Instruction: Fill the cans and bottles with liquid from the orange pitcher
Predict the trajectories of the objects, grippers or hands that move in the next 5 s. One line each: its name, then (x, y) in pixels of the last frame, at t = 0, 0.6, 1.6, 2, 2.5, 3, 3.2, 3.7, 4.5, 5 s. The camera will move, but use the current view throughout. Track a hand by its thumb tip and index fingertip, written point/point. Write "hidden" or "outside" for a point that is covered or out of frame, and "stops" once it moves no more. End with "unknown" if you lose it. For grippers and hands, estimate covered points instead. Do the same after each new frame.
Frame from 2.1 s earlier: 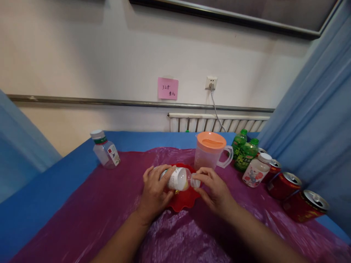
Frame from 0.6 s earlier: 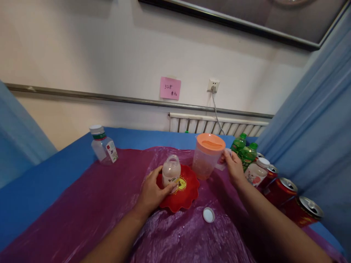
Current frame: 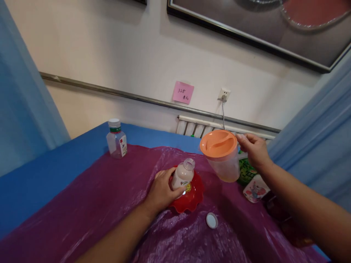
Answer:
clear pitcher with orange lid: (222, 156) (221, 152) (222, 149) (225, 148) (226, 147) (228, 146) stops
right hand: (236, 135)/(242, 145) (221, 132)/(237, 140) (219, 131)/(237, 137) (223, 131)/(240, 136) (224, 130)/(242, 135) (224, 128)/(244, 133) stops

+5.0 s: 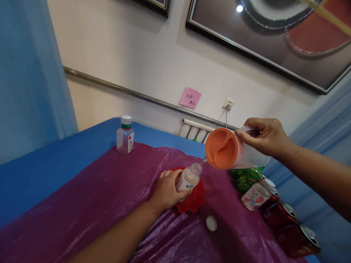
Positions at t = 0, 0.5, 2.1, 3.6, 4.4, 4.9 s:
clear pitcher with orange lid: (235, 150) (231, 153) (212, 159) (218, 157) stops
bottle with white and yellow label: (189, 179) (189, 179) (185, 175) (191, 183) stops
white bottle cap: (211, 224) (211, 224) (211, 224) (207, 172) (209, 178) (207, 176)
left hand: (191, 191)/(186, 172) (191, 191)/(186, 172) (184, 184)/(180, 166) (191, 194)/(192, 174) (194, 198)/(195, 178) (193, 196)/(193, 175)
right hand: (236, 133)/(253, 140) (233, 137)/(248, 144) (234, 156)/(230, 163) (207, 179)/(207, 167) (201, 185)/(207, 172) (202, 188)/(212, 164)

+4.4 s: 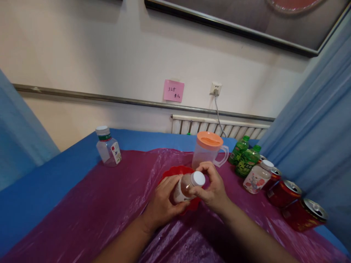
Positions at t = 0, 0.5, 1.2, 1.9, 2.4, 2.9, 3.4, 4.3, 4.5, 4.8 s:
bottle with white and yellow label: (185, 188) (184, 187) (186, 188) (256, 188) (272, 191) (274, 194) stops
white bottle cap: (199, 179) (196, 177) (197, 178) (282, 169) (287, 178) (288, 182) stops
clear square bottle with green neck band: (109, 149) (109, 149) (109, 149) (109, 149) (109, 149) (109, 149) (109, 149) (109, 147) (109, 147) (124, 145)
white bottle cap: (102, 130) (102, 130) (102, 130) (102, 130) (102, 130) (102, 130) (102, 130) (104, 130) (104, 130) (112, 123)
left hand: (188, 201)/(186, 180) (187, 199)/(183, 177) (187, 199)/(185, 179) (180, 185)/(174, 166) (180, 183)/(177, 170) (176, 182)/(174, 168) (147, 165)/(140, 157) unknown
right hand: (189, 190)/(196, 173) (191, 193)/(201, 162) (196, 184)/(201, 173) (266, 174)/(266, 166) (272, 177)/(285, 180) (273, 185)/(286, 178) outside outside outside outside/(171, 245)

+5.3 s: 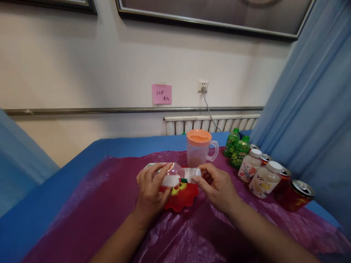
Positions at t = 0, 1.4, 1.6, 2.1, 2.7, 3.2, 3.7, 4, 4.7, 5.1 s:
clear pitcher with orange lid: (198, 148) (198, 148) (198, 148) (198, 148) (196, 151) (201, 142) (193, 139) (189, 139) (180, 141) (178, 142)
clear square bottle with green neck band: (169, 175) (173, 182) (173, 182) (165, 175) (169, 178) (170, 179) stops
white bottle cap: (196, 175) (201, 189) (201, 188) (215, 205) (217, 208) stops
left hand: (167, 181)/(170, 166) (170, 189)/(177, 175) (169, 188)/(176, 175) (169, 181)/(160, 169) (170, 182)/(161, 170) (171, 184)/(164, 171) (174, 186)/(166, 172) stops
right hand: (193, 178)/(196, 174) (202, 195)/(200, 176) (202, 192)/(198, 182) (216, 210)/(216, 206) (212, 142)/(212, 150) (211, 119)/(220, 128) (195, 118)/(210, 120) (190, 117)/(206, 119) (182, 122)/(198, 121) (180, 121)/(196, 120)

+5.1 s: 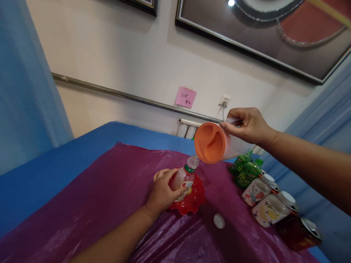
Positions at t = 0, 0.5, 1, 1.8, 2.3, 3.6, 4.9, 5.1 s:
clear pitcher with orange lid: (219, 142) (220, 141) (222, 139) (223, 138) (223, 137) (214, 140) stops
right hand: (220, 125)/(234, 128) (221, 124)/(236, 126) (223, 121)/(238, 124) (225, 120)/(238, 123) (226, 119)/(239, 122) (214, 124)/(230, 124) (212, 130)/(228, 128) (215, 129)/(230, 130)

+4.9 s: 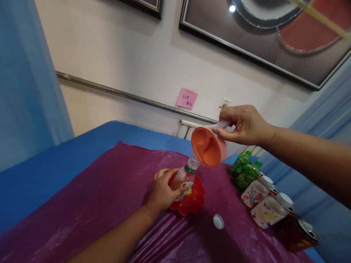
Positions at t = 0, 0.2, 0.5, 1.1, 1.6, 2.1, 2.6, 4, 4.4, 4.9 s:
clear pitcher with orange lid: (216, 142) (218, 142) (224, 148) (226, 162) (231, 157) stops
white bottle cap: (218, 221) (218, 221) (218, 221) (218, 221) (219, 217) (209, 165) (203, 169) (212, 170) (208, 174) (205, 171)
left hand: (185, 186)/(179, 171) (184, 186)/(178, 170) (183, 185)/(179, 170) (182, 181)/(174, 166) (185, 183)/(177, 167) (187, 189)/(183, 172) (187, 193)/(186, 174) (189, 195)/(188, 176) (188, 195)/(188, 176) (186, 191)/(185, 173)
right hand: (214, 131)/(230, 129) (218, 130)/(232, 131) (238, 131)/(246, 143) (243, 168)/(241, 167) (220, 220)/(215, 208) (210, 169)/(216, 168) (204, 173)/(201, 162) (214, 177)/(208, 164) (209, 181)/(204, 168) (209, 181)/(206, 161)

